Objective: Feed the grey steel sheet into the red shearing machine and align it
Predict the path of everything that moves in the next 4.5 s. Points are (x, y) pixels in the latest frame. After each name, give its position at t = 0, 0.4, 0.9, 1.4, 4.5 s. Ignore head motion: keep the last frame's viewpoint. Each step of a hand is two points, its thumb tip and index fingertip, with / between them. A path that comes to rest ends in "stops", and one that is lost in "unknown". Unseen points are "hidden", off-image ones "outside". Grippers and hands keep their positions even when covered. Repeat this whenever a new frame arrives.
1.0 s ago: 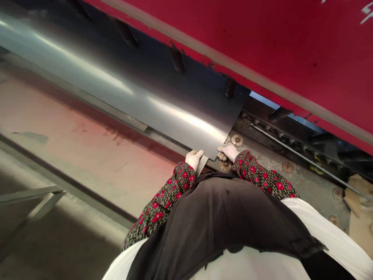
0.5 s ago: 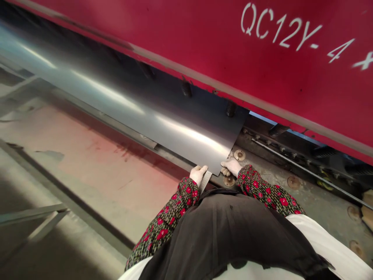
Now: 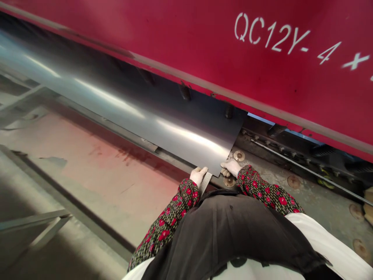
grey steel sheet: (131, 107) (131, 112) (124, 104) (128, 104) (136, 97)
left hand: (207, 167)/(205, 173) (208, 167)/(207, 170) (206, 167)/(205, 172) (206, 167)/(203, 174) (174, 169)/(181, 173)
right hand: (218, 165)/(223, 169) (220, 165)/(224, 167) (219, 165)/(222, 168) (217, 165)/(222, 168) (230, 141)/(234, 144)

